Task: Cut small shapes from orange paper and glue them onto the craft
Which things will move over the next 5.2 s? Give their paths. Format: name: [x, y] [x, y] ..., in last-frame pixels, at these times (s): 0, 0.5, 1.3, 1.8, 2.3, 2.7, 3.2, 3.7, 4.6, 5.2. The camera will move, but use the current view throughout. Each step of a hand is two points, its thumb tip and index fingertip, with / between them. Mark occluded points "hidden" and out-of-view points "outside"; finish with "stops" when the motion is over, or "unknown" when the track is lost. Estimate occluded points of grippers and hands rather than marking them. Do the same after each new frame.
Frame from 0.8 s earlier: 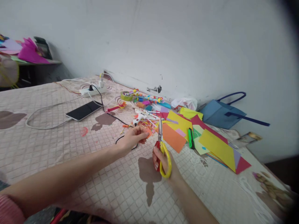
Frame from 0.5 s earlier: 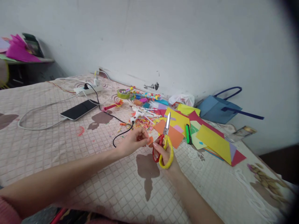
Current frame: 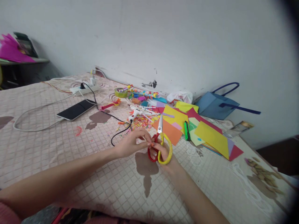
yellow and red scissors: [160, 139] [164, 138] [151, 144] stops
small orange paper piece: [151, 144] [149, 146] [139, 121] stops
left hand: [151, 143]/[150, 145] [151, 144]/[147, 145] [141, 120]/[137, 123] [142, 120]/[137, 123] [141, 120]/[137, 123] [142, 120]/[137, 124] [141, 120]/[137, 122] stops
right hand: [151, 142]/[154, 144] [152, 142]/[156, 142] [146, 147]/[150, 154] stops

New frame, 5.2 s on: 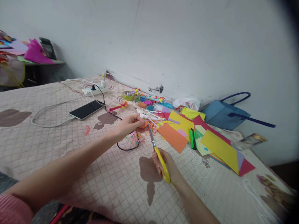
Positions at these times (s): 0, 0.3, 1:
right hand: [150, 153]/[155, 160] [155, 149]/[155, 159] [151, 153]/[154, 160]

